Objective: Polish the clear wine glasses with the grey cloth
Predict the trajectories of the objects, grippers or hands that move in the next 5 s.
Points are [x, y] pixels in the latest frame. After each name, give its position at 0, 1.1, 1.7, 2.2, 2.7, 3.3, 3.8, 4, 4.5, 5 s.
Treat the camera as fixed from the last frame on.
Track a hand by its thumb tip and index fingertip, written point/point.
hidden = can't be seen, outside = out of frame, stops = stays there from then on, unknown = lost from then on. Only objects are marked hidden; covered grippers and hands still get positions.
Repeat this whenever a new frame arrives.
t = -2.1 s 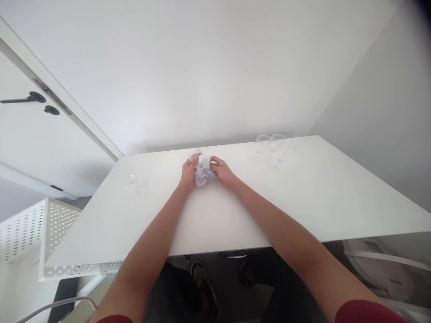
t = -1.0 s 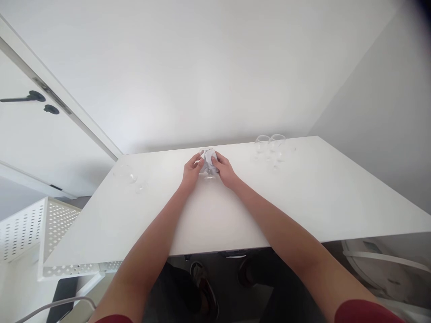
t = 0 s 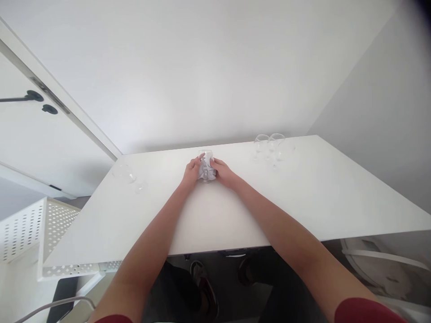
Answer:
grey cloth: [208, 168] [212, 164] [215, 167] [216, 165] [214, 168] [206, 171] [204, 176] [205, 178] hidden hidden
clear wine glass: [205, 165] [198, 158] [204, 164] [206, 169] [203, 165] [195, 158] [201, 161] [204, 161] [254, 158] [260, 157]
left hand: [200, 158]/[205, 156] [199, 159]/[199, 149] [213, 171]/[206, 155] [214, 169]/[214, 167] [212, 165]/[210, 165] [204, 160]/[203, 158] [209, 163]/[207, 162] [211, 165]/[210, 163] [213, 169]/[210, 164] [209, 165]/[208, 165]
right hand: [208, 158]/[205, 162] [212, 154]/[213, 160] [211, 159]/[212, 161] [213, 158]/[214, 159] [207, 162]/[212, 163] [207, 177]/[198, 171] [207, 179]/[203, 176] [206, 180]/[204, 174] [244, 182]/[247, 170] [253, 181]/[255, 169]

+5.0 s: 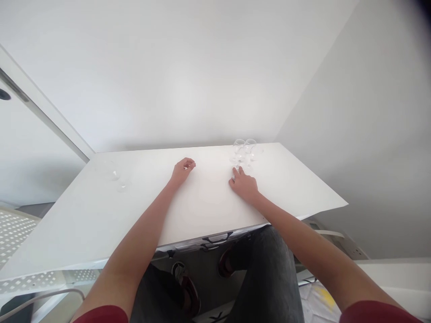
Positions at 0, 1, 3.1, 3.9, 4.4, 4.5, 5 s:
grey cloth: hidden hidden [171, 157] [205, 159] [198, 154] [197, 155] [190, 158]
clear wine glass: [112, 173] [112, 173] [160, 139] [172, 158] [184, 162] [186, 163] [176, 161]
right hand: [233, 178]/[234, 168] [234, 177]/[235, 168] [164, 142]/[167, 146] [207, 146]/[201, 150] [209, 144]/[201, 147] [209, 144]/[201, 147] [195, 152]/[197, 155]

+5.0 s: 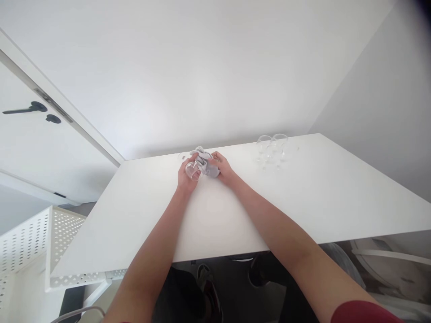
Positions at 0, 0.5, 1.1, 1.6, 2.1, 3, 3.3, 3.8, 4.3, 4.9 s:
grey cloth: [206, 163] [218, 151] [198, 167] [199, 165] [202, 165] [201, 166] [204, 165] [205, 165] [206, 161] [220, 156]
clear wine glass: [193, 166] [186, 160] [191, 163] [192, 162] [194, 162] [192, 164] [196, 163] [197, 162] [199, 162] [216, 162]
left hand: [189, 158]/[196, 154] [178, 156]/[185, 154] [184, 156]/[195, 157] [186, 157]/[192, 159] [192, 158]/[194, 158] [187, 158]/[190, 163] [192, 159]/[195, 157] [193, 160]/[194, 157] [193, 160]/[193, 161] [207, 174]/[214, 175]
right hand: [210, 157]/[214, 159] [222, 150]/[223, 150] [201, 177]/[200, 150] [205, 176]/[198, 152] [208, 173]/[202, 151] [207, 175]/[199, 152] [211, 174]/[202, 152] [211, 174]/[202, 154] [206, 167]/[205, 152] [223, 152]/[221, 146]

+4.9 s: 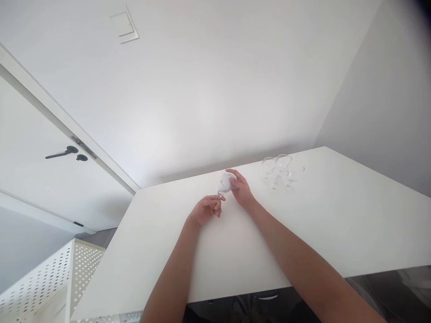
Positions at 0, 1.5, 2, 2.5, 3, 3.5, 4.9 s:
grey cloth: [228, 181] [220, 185] [221, 185] [226, 183] [224, 190] [218, 187] [215, 198]
clear wine glass: [224, 188] [218, 189] [220, 188] [223, 186] [223, 188] [215, 188] [205, 192]
left hand: [217, 200]/[224, 200] [223, 197]/[223, 209] [224, 198]/[220, 207] [223, 194]/[220, 206] [222, 201]/[222, 208] [216, 191]/[220, 199] [198, 187]/[205, 184]
right hand: [231, 178]/[228, 171] [225, 186]/[216, 183] [214, 191]/[218, 183] [219, 186]/[219, 179] [219, 186]/[215, 186] [219, 178]/[217, 187] [212, 189]/[212, 193]

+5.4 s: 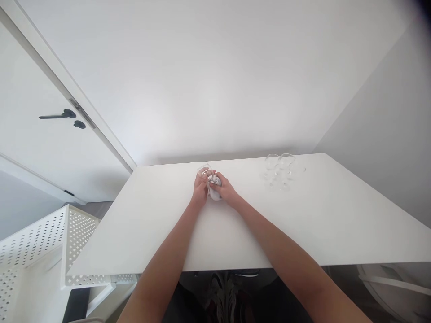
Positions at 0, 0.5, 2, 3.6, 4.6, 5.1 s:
grey cloth: [215, 187] [225, 175] [221, 181] [210, 189] [239, 182] [220, 185]
clear wine glass: [207, 176] [202, 170] [205, 179] [207, 171] [261, 170] [266, 171]
left hand: [207, 174]/[208, 169] [209, 176]/[199, 167] [218, 178]/[214, 178] [213, 176]/[211, 177] [217, 178]/[212, 182] [216, 176]/[205, 187]
right hand: [209, 182]/[213, 180] [229, 166]/[226, 170] [217, 176]/[216, 175] [215, 196]/[208, 187] [238, 190]/[240, 184] [224, 193]/[224, 190]

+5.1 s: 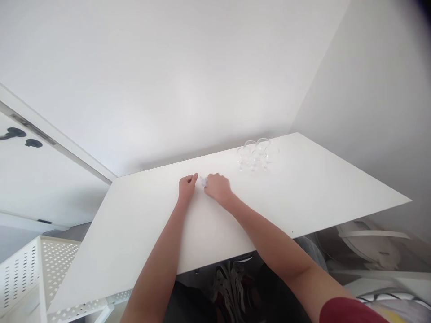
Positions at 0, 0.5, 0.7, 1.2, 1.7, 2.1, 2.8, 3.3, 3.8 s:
grey cloth: [204, 182] [210, 201] stops
left hand: [198, 174]/[189, 187] [200, 187]/[188, 193] stops
right hand: [209, 189]/[209, 187] [211, 213]/[206, 209] [212, 215]/[206, 211] stops

